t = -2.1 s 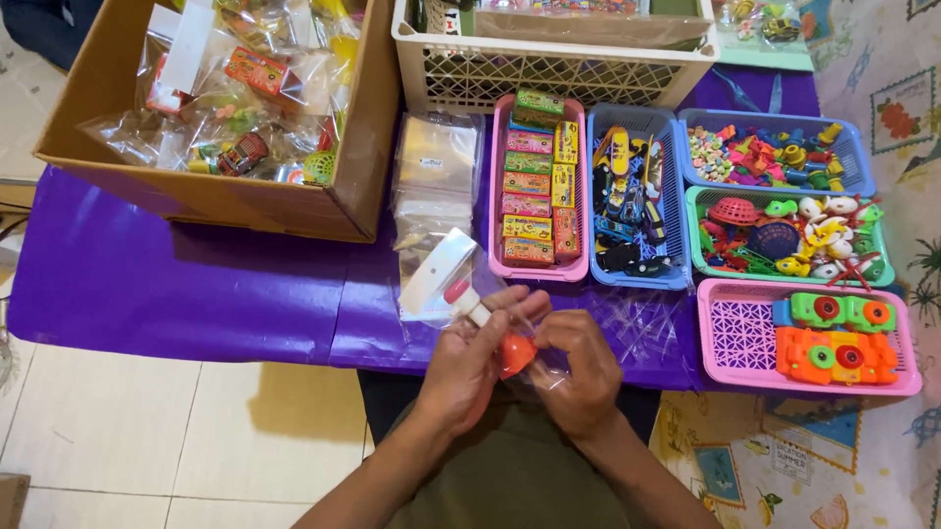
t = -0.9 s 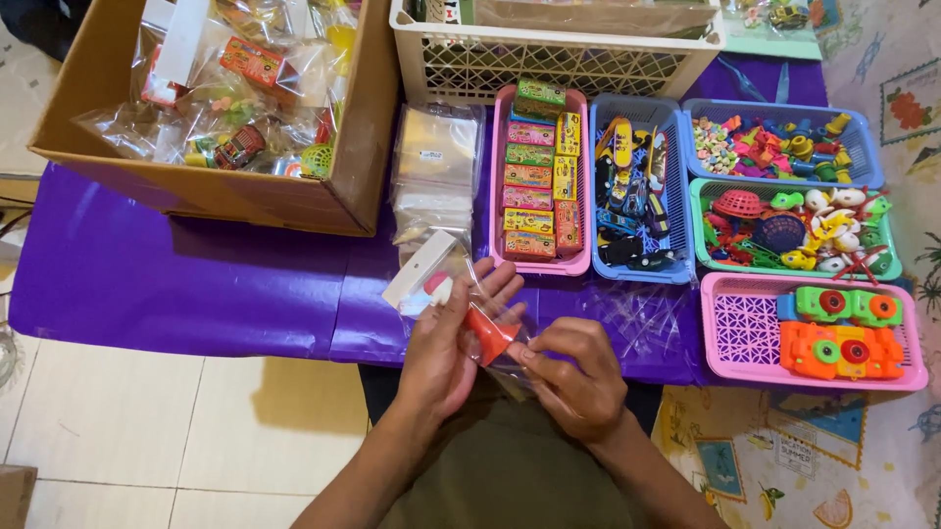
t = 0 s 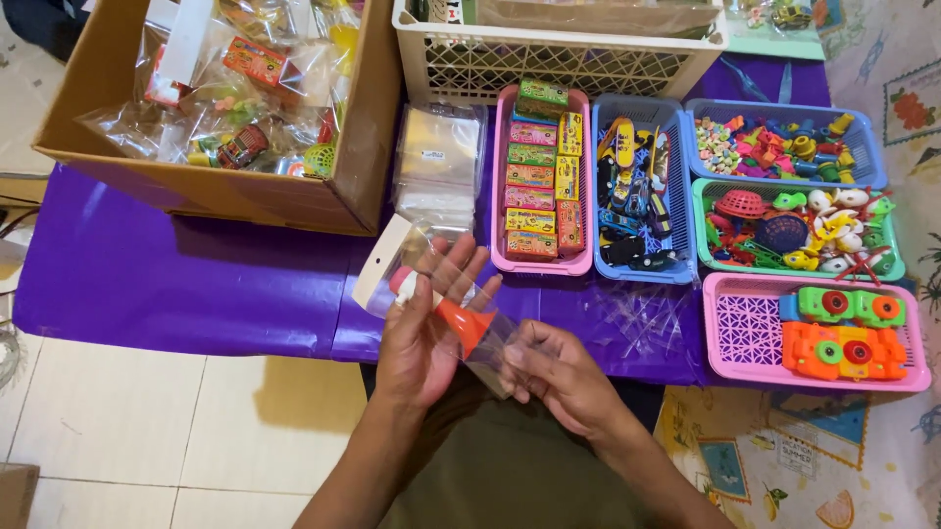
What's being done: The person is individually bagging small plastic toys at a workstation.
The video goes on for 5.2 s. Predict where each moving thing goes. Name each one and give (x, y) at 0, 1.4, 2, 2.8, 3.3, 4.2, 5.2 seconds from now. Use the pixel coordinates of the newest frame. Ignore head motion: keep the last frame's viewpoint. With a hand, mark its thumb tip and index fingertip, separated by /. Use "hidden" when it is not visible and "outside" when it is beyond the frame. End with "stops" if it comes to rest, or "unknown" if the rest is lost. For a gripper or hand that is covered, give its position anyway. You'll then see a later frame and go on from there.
orange and white toy horn: (456, 317) (547, 368) (545, 335) (540, 330) (537, 331) (529, 340) (531, 335)
clear plastic bag with white header: (435, 301) (561, 349) (552, 336) (546, 332) (540, 325) (527, 340) (529, 342)
left hand: (424, 281)/(445, 240) (508, 415)/(530, 355) (544, 348)/(540, 315) (509, 313)/(507, 317) (511, 314)/(507, 317) (500, 310)/(496, 316) (493, 310)/(490, 316)
right hand: (506, 349)/(512, 360) (600, 307)/(600, 283) (577, 307)/(575, 285) (594, 374)/(588, 300) (563, 340)/(567, 317) (573, 329)/(566, 324) (571, 316)/(568, 324)

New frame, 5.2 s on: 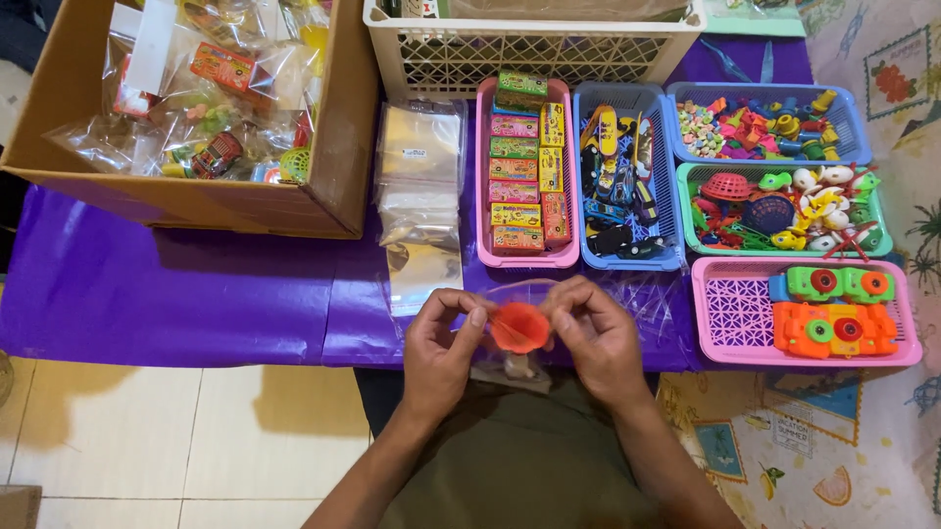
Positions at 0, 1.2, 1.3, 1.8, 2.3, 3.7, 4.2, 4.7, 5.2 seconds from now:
left hand: (478, 308)/(476, 313) (474, 306)/(471, 310) (474, 306)/(473, 311) (517, 334)/(475, 262) (508, 331)/(482, 260) (504, 362)/(495, 258) (479, 298)/(480, 293) (489, 302)/(485, 293) (491, 305)/(485, 302)
right hand: (557, 309)/(555, 317) (543, 322)/(540, 315) (541, 321)/(539, 317) (538, 321)/(542, 327) (529, 325)/(536, 327) (539, 312)/(540, 314) (561, 302)/(561, 309) (553, 306)/(555, 314) (552, 301)/(552, 308)

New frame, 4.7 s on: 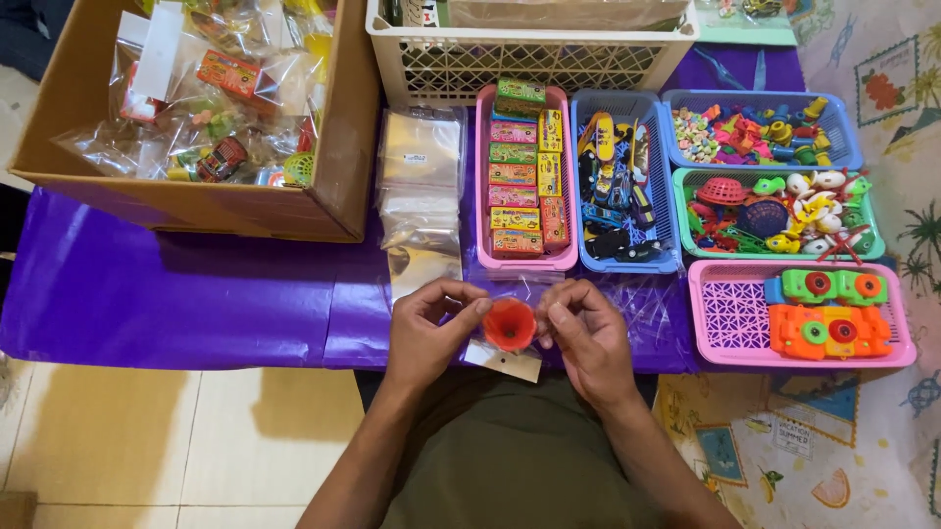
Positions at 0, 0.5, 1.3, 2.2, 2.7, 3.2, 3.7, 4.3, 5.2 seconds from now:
orange and white toy horn: (509, 325) (510, 326) (504, 327) (513, 346) (524, 352) (493, 317) (497, 319) (510, 324) (504, 326)
clear plastic bag with white header: (507, 334) (506, 331) (500, 333) (508, 342) (518, 343) (493, 317) (496, 321) (507, 328) (502, 329)
left hand: (490, 303)/(486, 294) (492, 305)/(486, 302) (485, 301)/(482, 287) (510, 316)/(515, 298) (518, 325)/(525, 306) (471, 297)/(473, 280) (477, 295)/(477, 277) (491, 296)/(491, 278) (488, 298)/(485, 280)
right hand: (553, 306)/(555, 314) (551, 302)/(552, 308) (551, 304)/(550, 315) (517, 304)/(512, 298) (536, 300)/(536, 304) (661, 268)/(663, 263) (645, 291)/(641, 285) (541, 346)/(555, 303) (640, 306)/(631, 283)

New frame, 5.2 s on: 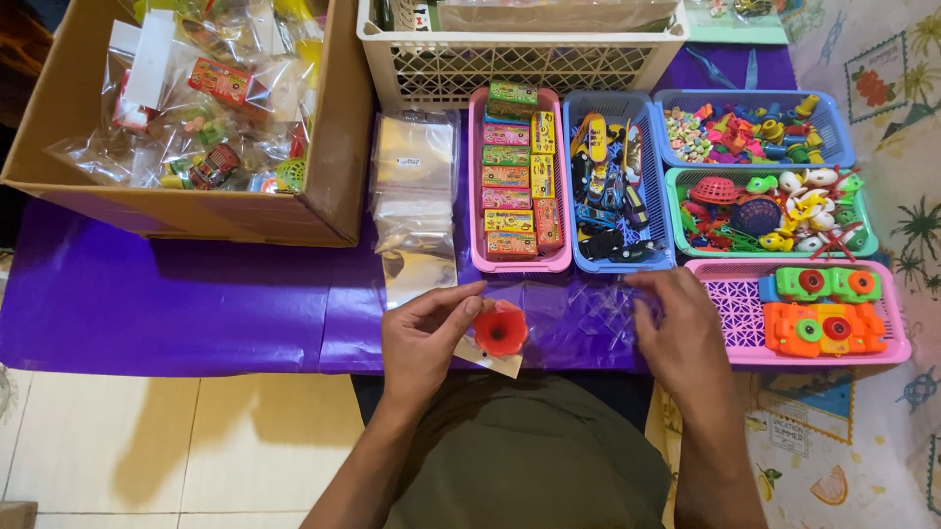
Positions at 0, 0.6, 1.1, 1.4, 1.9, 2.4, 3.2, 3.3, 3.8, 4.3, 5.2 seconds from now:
left hand: (483, 301)/(481, 282) (486, 302)/(483, 283) (488, 301)/(485, 282) (485, 300)/(484, 279) (484, 298)/(482, 279) (475, 301)/(473, 281) (505, 320)/(491, 275) (499, 314)/(499, 302) (491, 312)/(491, 294) (482, 308)/(483, 287) (474, 302)/(483, 303)
right hand: (637, 307)/(627, 284) (628, 320)/(629, 285) (624, 322)/(608, 302) (610, 312)/(596, 299) (590, 306)/(590, 291) (540, 325)/(547, 326) (539, 328)/(543, 329) (539, 326)/(545, 329) (542, 312)/(545, 309) (549, 303)/(548, 293) (553, 308)/(542, 306)

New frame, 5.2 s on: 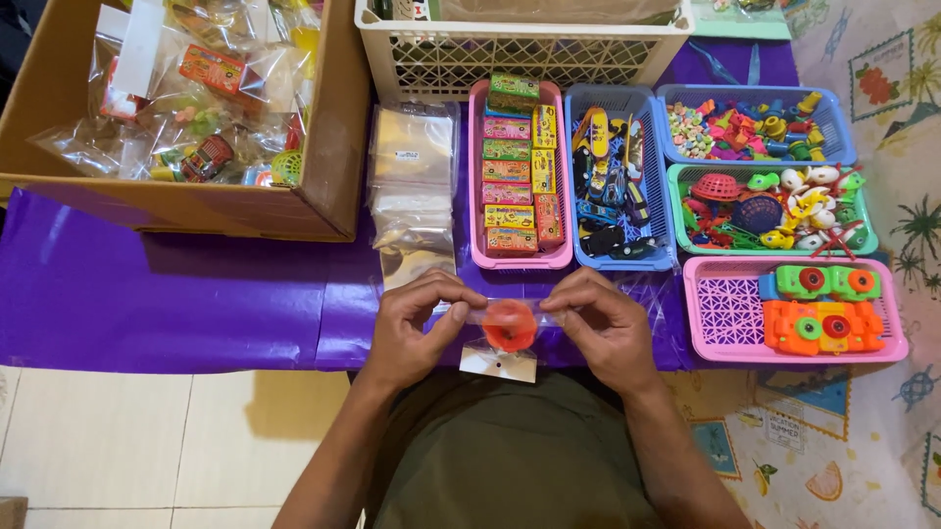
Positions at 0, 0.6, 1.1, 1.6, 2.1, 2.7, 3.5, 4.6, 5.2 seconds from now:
left hand: (473, 300)/(482, 301) (491, 307)/(481, 290) (490, 305)/(484, 279) (513, 318)/(508, 301) (490, 313)/(490, 301) (505, 323)/(505, 315) (501, 324)/(504, 316) (492, 320)/(496, 314) (499, 323)/(503, 308)
right hand: (553, 306)/(542, 304) (556, 304)/(541, 300) (541, 310)/(544, 281) (528, 319)/(533, 289) (536, 313)/(534, 306) (517, 326)/(521, 303) (522, 324)/(523, 317) (542, 316)/(538, 314) (525, 322)/(526, 318)

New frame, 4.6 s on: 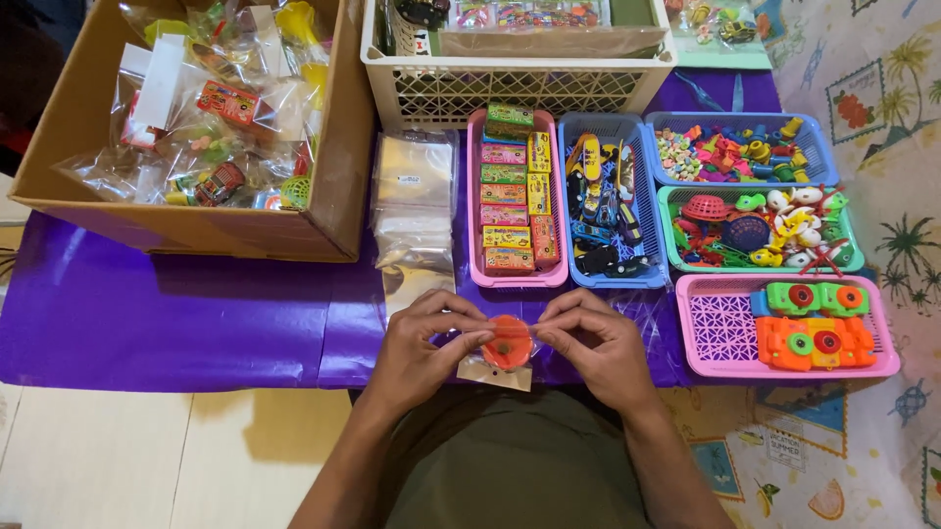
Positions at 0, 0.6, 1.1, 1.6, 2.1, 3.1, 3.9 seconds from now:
clear plastic bag with white header: (501, 351) (505, 353) (504, 351) (503, 354) (501, 352) (507, 355) (522, 353)

